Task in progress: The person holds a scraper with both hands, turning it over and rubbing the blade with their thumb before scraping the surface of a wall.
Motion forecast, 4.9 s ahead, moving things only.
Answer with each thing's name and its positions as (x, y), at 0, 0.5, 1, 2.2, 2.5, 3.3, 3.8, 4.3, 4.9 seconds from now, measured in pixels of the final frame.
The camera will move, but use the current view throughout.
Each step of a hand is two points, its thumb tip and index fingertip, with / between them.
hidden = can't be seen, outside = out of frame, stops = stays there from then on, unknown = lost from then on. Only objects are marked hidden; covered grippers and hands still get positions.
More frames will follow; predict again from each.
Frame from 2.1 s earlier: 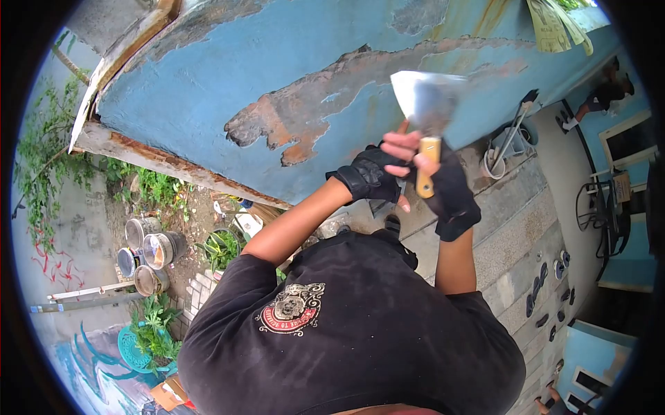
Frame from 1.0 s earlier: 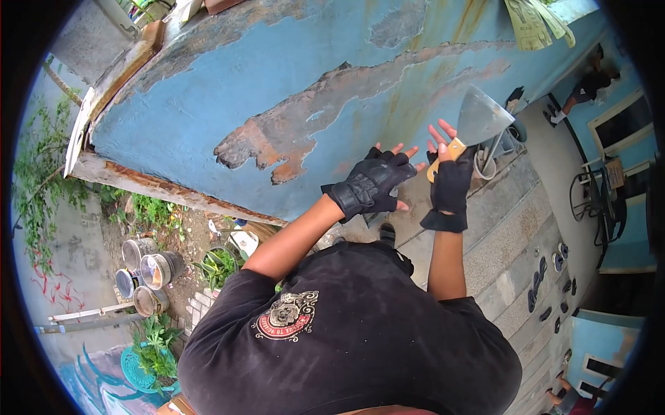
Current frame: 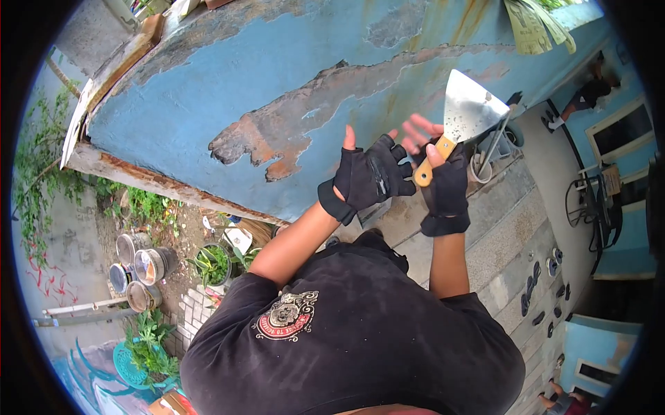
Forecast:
metal scraper with wooden handle: (462, 122) (438, 113) (435, 86) (430, 57) (423, 44) (427, 52) stops
left hand: (360, 124)/(410, 135) (402, 126)/(404, 104) (434, 69)/(443, 79) (433, 33)/(448, 58) (427, 22)/(441, 45) (430, 29)/(441, 49) (427, 25)/(435, 45) (424, 25)/(437, 48) (425, 24)/(440, 50)
right hand: (426, 149)/(425, 128) (435, 137)/(425, 120) (451, 124)/(438, 110) (432, 101)/(445, 96) (435, 92)/(447, 84) (445, 90)/(448, 84) (449, 79)/(452, 77) (441, 82)/(444, 86) (440, 81)/(444, 86)

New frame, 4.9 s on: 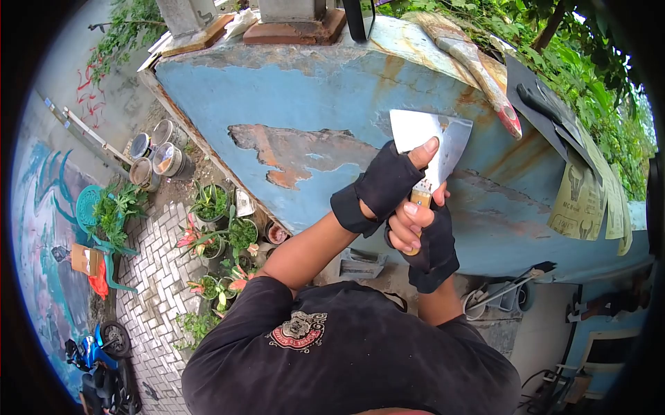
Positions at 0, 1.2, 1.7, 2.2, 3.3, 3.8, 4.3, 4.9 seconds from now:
metal scraper with wooden handle: (427, 163) (392, 195) (355, 170) (348, 159) (357, 142) (362, 159) (380, 225) (400, 302)
left hand: (434, 137)/(443, 172) (393, 173)/(409, 188) (355, 149)/(379, 175) (354, 151)/(381, 167) (363, 141)/(360, 170) (371, 160)/(372, 181) (345, 219)/(370, 204) (360, 308)/(383, 294)
right hand: (413, 201)/(419, 207) (396, 239)/(397, 229) (359, 215)/(375, 184) (329, 210)/(361, 172) (323, 194)/(343, 167) (343, 212)/(373, 169) (351, 258)/(389, 231) (375, 331)/(411, 308)

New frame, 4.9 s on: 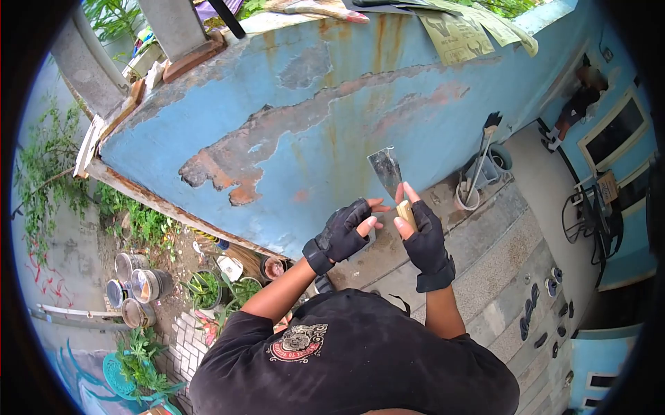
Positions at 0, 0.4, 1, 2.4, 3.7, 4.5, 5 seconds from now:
metal scraper with wooden handle: (394, 187) (423, 208) (364, 191) (290, 164) (295, 143) stops
left hand: (373, 220)/(380, 201) (394, 243)/(399, 221) (360, 194)/(371, 182) (275, 158)/(295, 155) (285, 133)/(313, 140) (281, 139)/(314, 142) (276, 139)/(309, 138)
right hand: (398, 222)/(405, 185) (430, 240)/(433, 207) (380, 223)/(386, 186) (306, 183)/(300, 164) (298, 160)/(296, 151) (310, 161)/(305, 144) (308, 160)/(304, 142)

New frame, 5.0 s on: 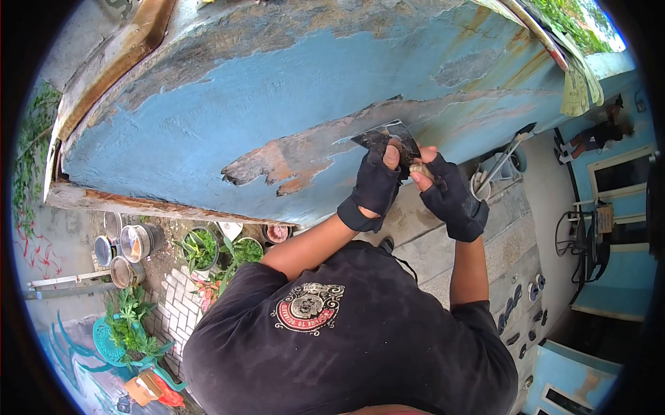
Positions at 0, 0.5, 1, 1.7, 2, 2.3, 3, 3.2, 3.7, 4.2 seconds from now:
metal scraper with wooden handle: (400, 150) (400, 144) (401, 147) (398, 145) (390, 145) (385, 149) (397, 150) (398, 151) stops
left hand: (390, 143)/(420, 146) (392, 138)/(418, 140) (386, 143)/(412, 145) (386, 147)/(407, 144) (376, 147)/(399, 143) (367, 149)/(397, 144) (376, 148)/(407, 148) (381, 147)/(407, 147) (377, 143)/(408, 145) (373, 146)/(408, 147)
right hand: (416, 175)/(414, 150) (416, 170)/(413, 144) (413, 172)/(410, 148) (413, 173)/(408, 147) (407, 175)/(402, 147) (404, 177)/(399, 149) (411, 180)/(407, 150) (412, 178)/(409, 151) stops

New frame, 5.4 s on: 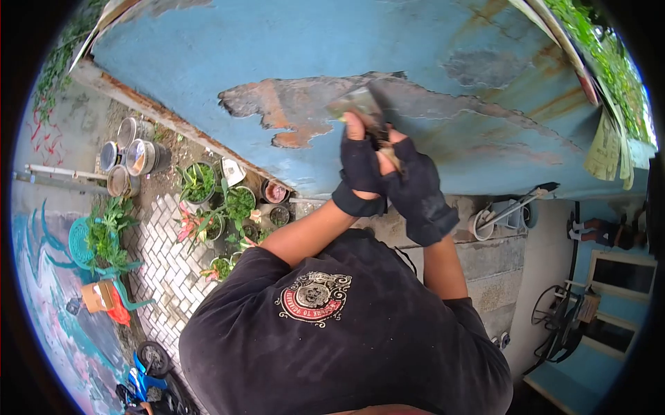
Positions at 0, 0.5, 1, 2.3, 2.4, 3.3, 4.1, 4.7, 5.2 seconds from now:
metal scraper with wooden handle: (372, 124) (482, 154) (507, 185) (495, 135) (504, 130) (528, 123) (504, 130) (504, 127) (498, 130)
left hand: (345, 117)/(386, 127) (421, 141)/(435, 148) (443, 171)/(449, 170) (459, 161)/(472, 136) (461, 149)/(476, 126) (452, 168)/(467, 139) (450, 157)/(465, 141) (438, 152)/(456, 139) (435, 146)/(452, 131)
right hand: (385, 158)/(390, 128) (474, 181)/(474, 163) (491, 207)/(493, 194) (494, 162)/(468, 158) (498, 157)/(471, 160) (512, 150)/(494, 149) (497, 151)/(482, 151) (494, 151)/(478, 158) (499, 155)/(482, 161)

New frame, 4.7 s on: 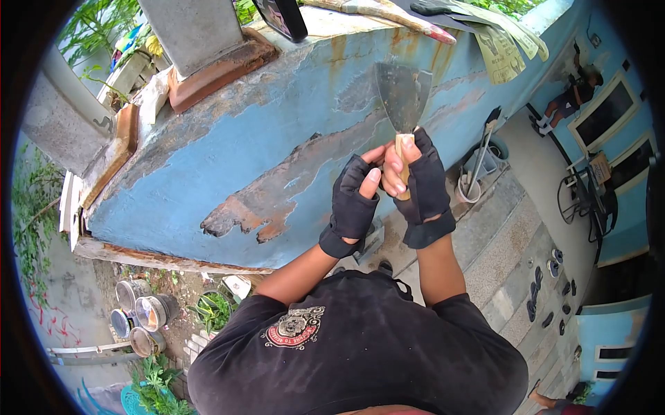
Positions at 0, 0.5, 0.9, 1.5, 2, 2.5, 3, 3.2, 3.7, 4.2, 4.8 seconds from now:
metal scraper with wooden handle: (404, 117) (401, 123) (399, 120) (403, 125) (402, 123) (432, 97) (414, 100) (391, 129) (394, 122) (405, 137) (398, 142)
left hand: (375, 169)/(383, 150) (370, 166)/(376, 146) (367, 171)/(375, 151) (369, 169)/(380, 154) (366, 171)/(376, 156) (365, 171)/(377, 155) (359, 170)/(368, 156) (363, 172)/(372, 157) (367, 175)/(378, 162) (363, 174)/(373, 161) (360, 169)/(369, 157)
right hand: (409, 139)/(403, 152) (414, 139)/(406, 152) (410, 140)/(404, 153) (409, 142)/(403, 155) (409, 140)/(403, 152) (435, 117)/(426, 130) (417, 147)/(426, 110) (402, 172)/(400, 136) (407, 164)/(408, 129) (415, 175)/(416, 141) (410, 180)/(409, 145)

